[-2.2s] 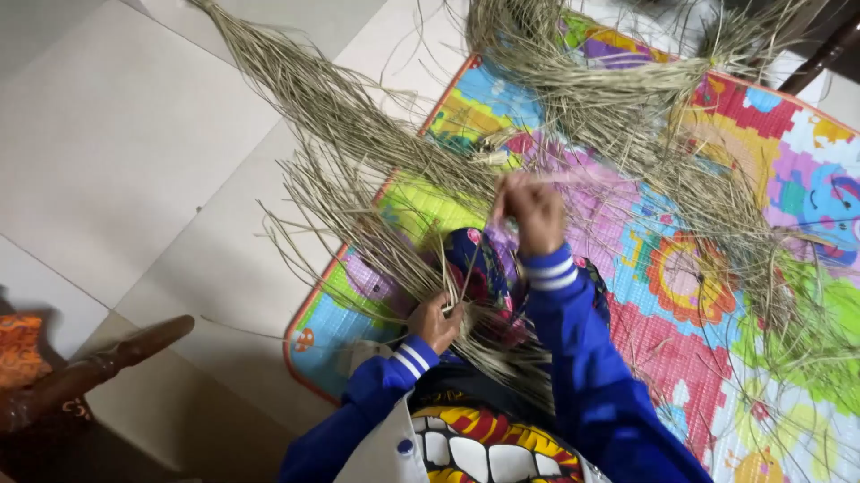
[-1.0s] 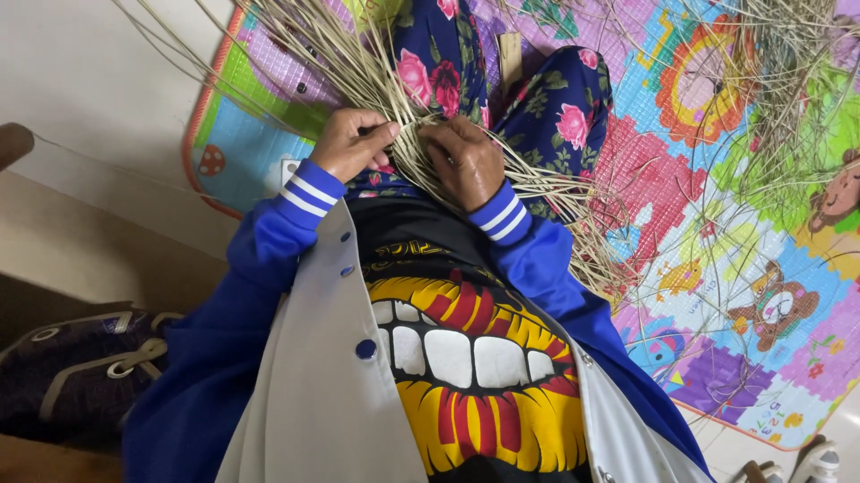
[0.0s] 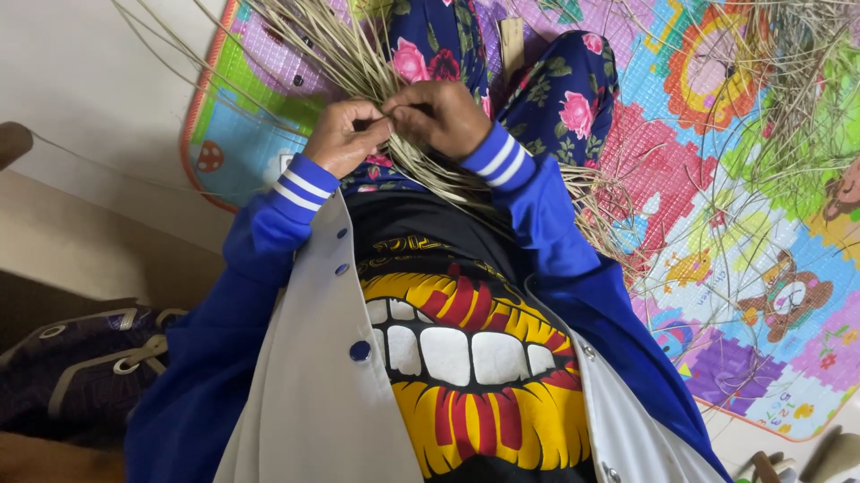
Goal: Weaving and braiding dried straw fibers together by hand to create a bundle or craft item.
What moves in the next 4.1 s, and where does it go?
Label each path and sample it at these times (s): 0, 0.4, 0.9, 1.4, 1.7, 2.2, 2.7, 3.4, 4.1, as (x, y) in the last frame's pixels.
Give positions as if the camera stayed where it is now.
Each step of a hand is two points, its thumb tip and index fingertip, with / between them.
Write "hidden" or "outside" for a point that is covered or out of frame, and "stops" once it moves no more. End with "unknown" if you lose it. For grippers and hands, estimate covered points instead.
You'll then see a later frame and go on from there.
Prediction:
woven straw piece with long loose ends: (395, 130) (392, 130) (405, 134) (408, 129) (412, 134) (410, 135) (410, 146) (407, 137) (403, 129)
left hand: (393, 130)/(384, 136) (382, 134)/(379, 136) (391, 131)/(389, 137) (404, 132)/(400, 138) (398, 138)/(395, 136) (409, 139)/(400, 138) (408, 144)/(402, 143) (404, 131)/(396, 130) (404, 129)/(399, 129)
right hand: (395, 115)/(388, 109) (390, 134)/(397, 125) (420, 111)/(430, 122) (408, 123)/(410, 123) (422, 88)/(441, 92) (406, 157)/(417, 151) (409, 169)/(421, 154) (411, 149)/(416, 136) (402, 133)/(410, 124)

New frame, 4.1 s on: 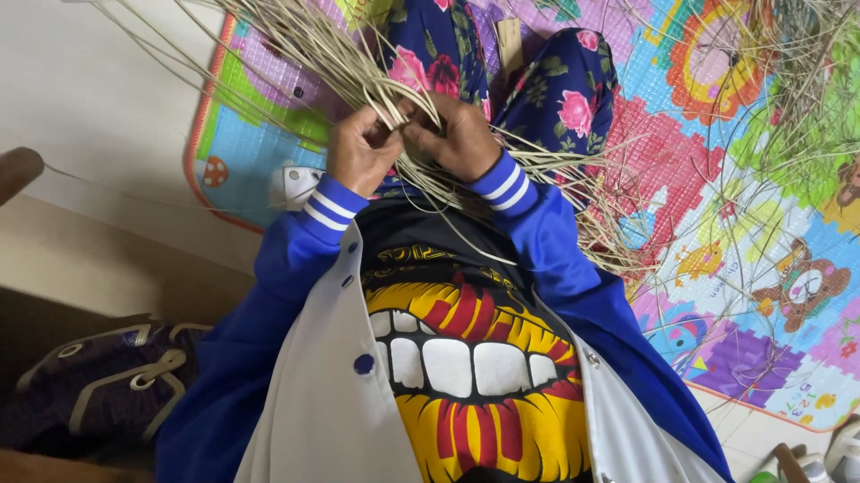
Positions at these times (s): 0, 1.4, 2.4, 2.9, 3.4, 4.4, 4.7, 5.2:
woven straw piece with long loose ends: (403, 131) (414, 140) (411, 132) (408, 129) (407, 135) (411, 145) (410, 147) (422, 141)
left hand: (405, 131)/(400, 131) (414, 134)/(416, 135) (408, 134)/(413, 124) (408, 131)/(405, 121) (402, 125)/(401, 124) (412, 117)/(404, 116) (402, 106)/(398, 117) (430, 124)/(410, 129)
right hand: (403, 135)/(410, 126) (420, 144)/(431, 132) (420, 123)/(429, 114) (411, 125)/(413, 105) (409, 142)/(415, 132) (425, 158)/(430, 151) (421, 153)/(437, 154) (478, 137)/(470, 135)

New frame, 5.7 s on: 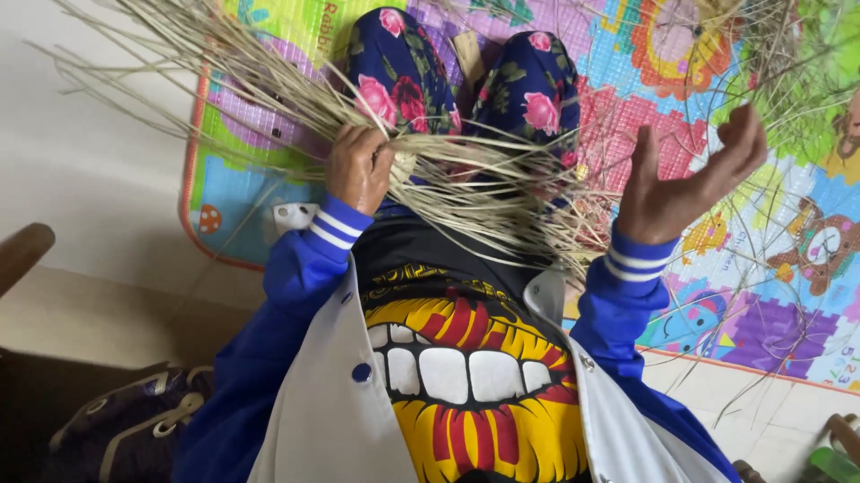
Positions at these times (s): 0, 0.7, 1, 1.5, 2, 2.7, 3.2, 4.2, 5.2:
woven straw piece with long loose ends: (399, 161) (385, 160) (388, 157) (386, 162) (389, 171) (382, 156) (398, 163) (390, 180) (414, 175)
left hand: (387, 150)/(388, 143) (215, 50)/(228, 75) (214, 135)/(228, 147) (359, 163)/(361, 153) (378, 174)/(372, 173) (378, 175)/(377, 161) (380, 160)/(367, 157) (374, 161)/(362, 166) (397, 173)/(397, 169)
right hand: (656, 112)/(745, 102) (400, 187)/(404, 180) (400, 185)/(407, 180) (393, 191)/(405, 192) (361, 143)/(374, 140) (341, 128)/(346, 123) (377, 216)/(400, 189) (510, 278)/(510, 251) outside

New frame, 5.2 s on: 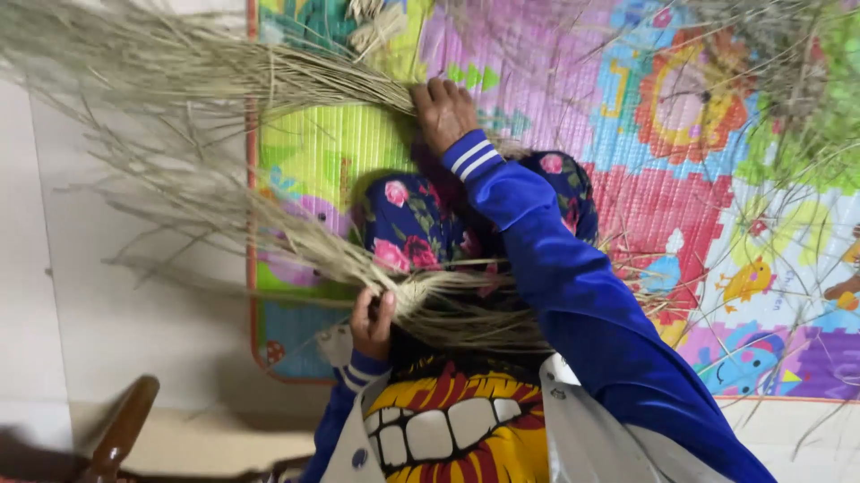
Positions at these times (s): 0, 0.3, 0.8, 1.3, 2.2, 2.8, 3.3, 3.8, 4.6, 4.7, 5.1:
woven straw piece with long loose ends: (408, 293) (392, 294) (387, 284) (400, 296) (409, 294) (417, 347) (417, 347) (417, 347) (429, 342) stops
long tied bundle of dried straw: (235, 70) (192, 63) (282, 139) stops
small flat wooden stick: hidden hidden (431, 176) (438, 215) stops
left hand: (388, 298)/(390, 293) (378, 297)/(377, 293) (329, 287)/(341, 279) (444, 284)/(422, 233) (465, 334)/(453, 297) outside unknown
right hand: (411, 101)/(416, 83) (410, 134)/(399, 80) (435, 196)/(435, 173) (483, 295)/(480, 270) (606, 314)/(614, 301) (496, 154)/(495, 155) (514, 145)/(515, 139) (507, 155)/(511, 154) (479, 164)/(476, 159) (481, 158)/(479, 153) (492, 143)/(489, 133)

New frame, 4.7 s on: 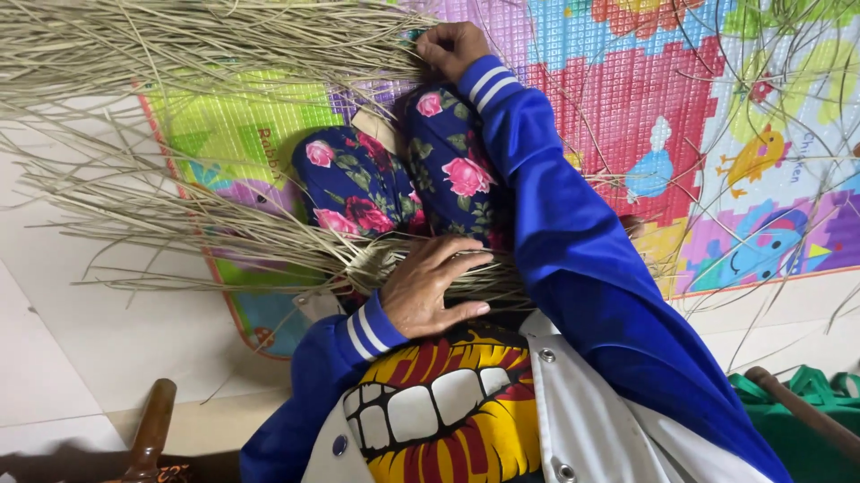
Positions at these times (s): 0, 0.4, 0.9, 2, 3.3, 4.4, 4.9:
woven straw piece with long loose ends: (383, 262) (381, 261) (384, 256) (375, 255) (358, 250) stops
single straw strand: hidden hidden hidden (382, 39) (374, 236) (383, 201) (391, 246)
left hand: (488, 304)/(487, 255) (485, 300)/(486, 252) (480, 297)/(481, 254) (473, 298)/(462, 254) (369, 244)/(375, 223) unknown
right hand: (421, 52)/(418, 45) (433, 31)/(426, 18) (426, 46)/(422, 39) (385, 42)/(382, 39) (370, 235)/(344, 210) (607, 69)/(598, 77) (727, 67)/(712, 66)

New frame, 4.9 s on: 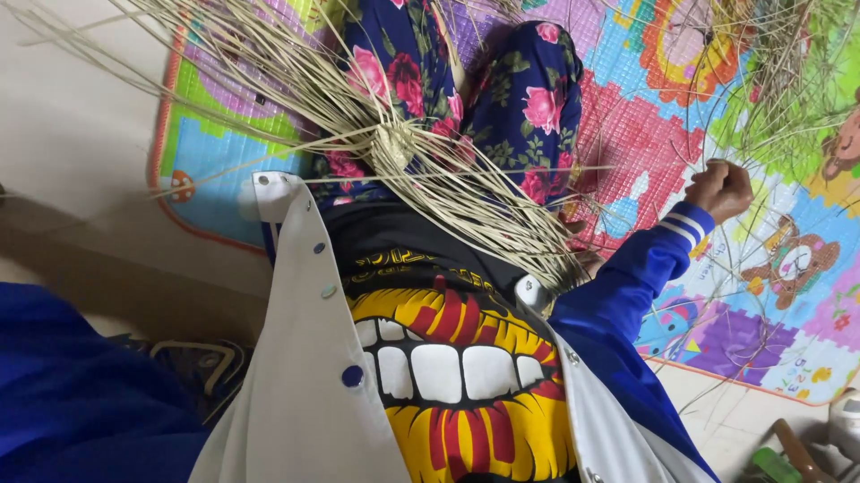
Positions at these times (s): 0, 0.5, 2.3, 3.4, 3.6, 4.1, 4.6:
single straw strand: (363, 178) (417, 236) (406, 123) (462, 136) (462, 179) (454, 159) (437, 58)
right hand: (723, 166)/(714, 160) (645, 107)/(666, 85) (788, 175)/(788, 180) (495, 142)/(486, 161) (547, 133)/(513, 135) (491, 176)/(482, 183) (717, 130)/(721, 134)

